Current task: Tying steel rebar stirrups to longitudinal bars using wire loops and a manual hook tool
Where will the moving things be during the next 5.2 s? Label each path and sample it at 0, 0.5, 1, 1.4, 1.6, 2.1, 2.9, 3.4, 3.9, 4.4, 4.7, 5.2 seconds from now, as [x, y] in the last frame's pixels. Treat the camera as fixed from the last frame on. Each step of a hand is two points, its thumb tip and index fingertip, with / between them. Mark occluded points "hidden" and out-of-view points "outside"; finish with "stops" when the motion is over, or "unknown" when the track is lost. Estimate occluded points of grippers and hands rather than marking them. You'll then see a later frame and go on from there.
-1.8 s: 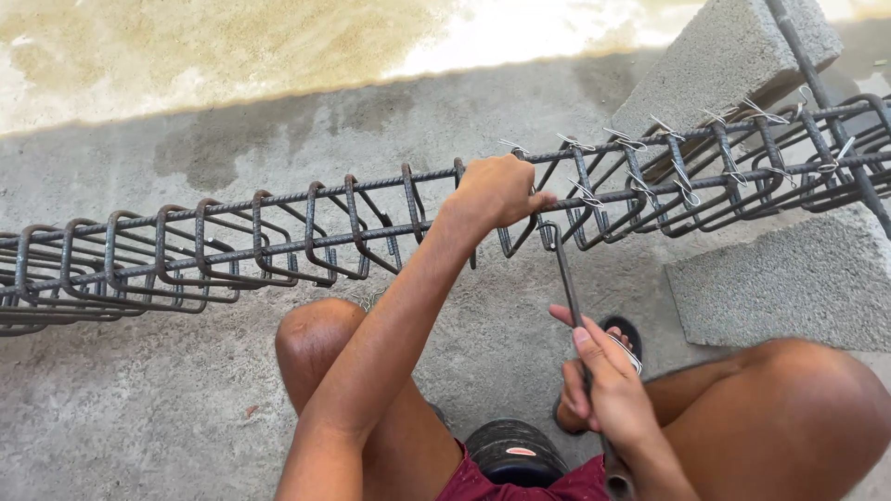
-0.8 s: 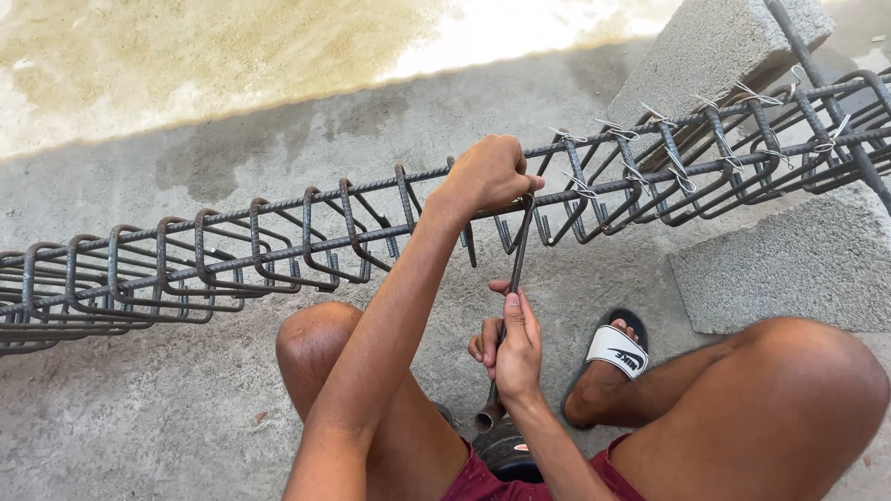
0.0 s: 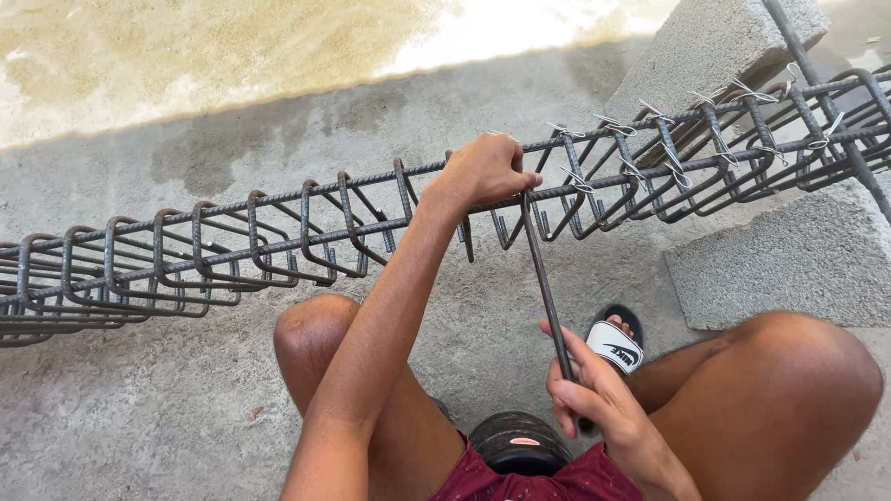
steel hook tool with pipe handle: [551, 309] [566, 307] [573, 305] [572, 304] [571, 307] [571, 319] [591, 314] [593, 311] [594, 309] [576, 291] [575, 291] [611, 297]
left hand: [539, 181]/[513, 184] [541, 175]/[532, 187] [539, 178]/[536, 192] [536, 179]/[535, 192] [532, 176]/[537, 191] [548, 178]/[530, 199] [549, 178]/[532, 197] [545, 175]/[538, 194] [538, 174]/[542, 183] [528, 178]/[539, 184] [519, 179]/[523, 177] [531, 168]/[507, 166]
right hand: [561, 386]/[540, 326] [616, 398]/[566, 323] [644, 390]/[577, 324] [659, 386]/[581, 331] [644, 395]/[578, 337] [632, 438]/[581, 369] [580, 413]/[612, 346] [607, 390]/[620, 345] [626, 379]/[615, 353] [610, 354]/[603, 335] [610, 354]/[601, 331] [647, 359]/[647, 332]

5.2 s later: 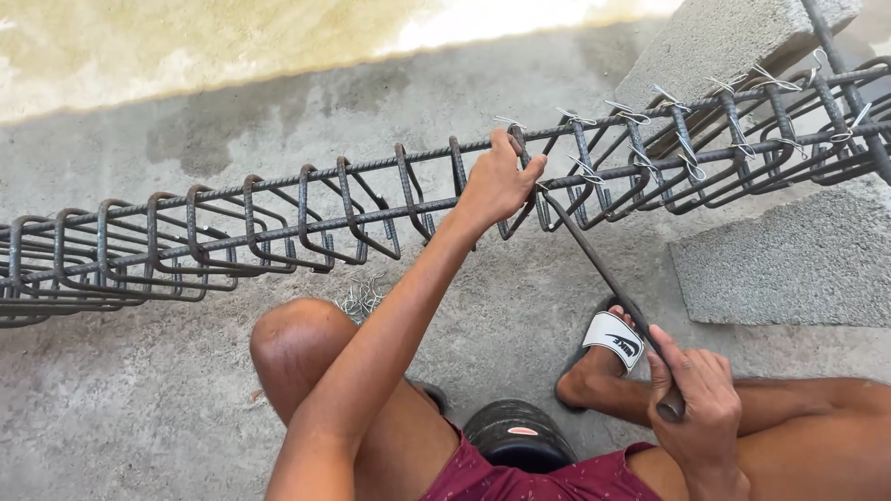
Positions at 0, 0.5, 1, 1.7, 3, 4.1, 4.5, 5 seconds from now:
steel hook tool with pipe handle: [618, 292] [615, 298] [612, 296] [625, 311] [556, 131] [648, 55] [683, 43] [657, 54]
silver tie wire loop: [542, 191] [541, 190] [536, 188] [540, 188] [532, 192] [530, 186] [530, 165] [530, 165]
left hand: [538, 156]/[513, 154] [533, 158]/[517, 156] [530, 158]/[515, 163] [531, 145]/[519, 148] [535, 214]/[527, 185] [522, 219]/[523, 179] [463, 169]/[469, 142] [477, 242]/[445, 139]
right hand: [652, 356]/[655, 329] [640, 364]/[649, 334] [635, 358]/[639, 330] [670, 380]/[664, 344] [596, 181]/[588, 149] [689, 115]/[687, 83] [728, 106]/[726, 76] [705, 106]/[703, 82]

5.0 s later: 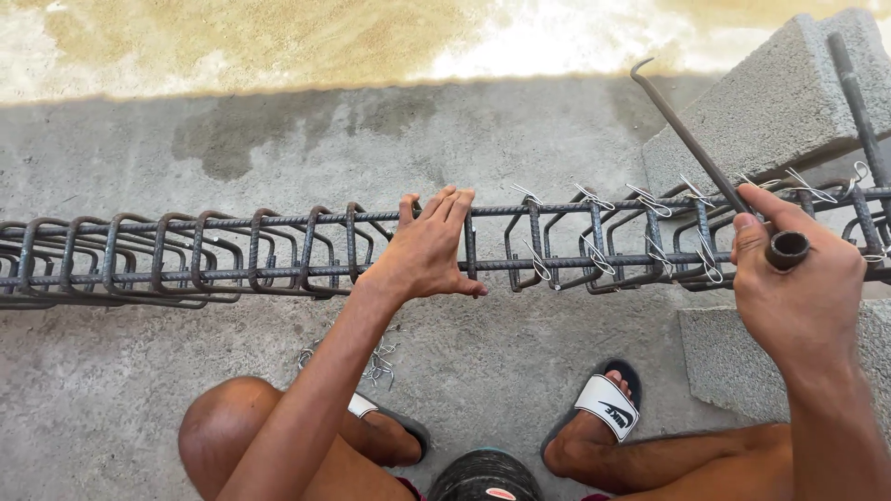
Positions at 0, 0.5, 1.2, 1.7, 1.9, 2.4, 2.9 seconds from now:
steel hook tool with pipe handle: [700, 154] [683, 160] [556, 191] [549, 184] [550, 181] [546, 195] [574, 169]
left hand: [485, 300]/[467, 191] [506, 301]/[498, 201] [521, 280]/[540, 237] [513, 282]/[540, 244] stops
right hand: [744, 221]/[746, 193] [727, 228]/[727, 195] [554, 280]/[564, 242] [549, 278]/[552, 236] [555, 274]/[557, 235] [560, 269]/[560, 246] [592, 241]/[595, 208]

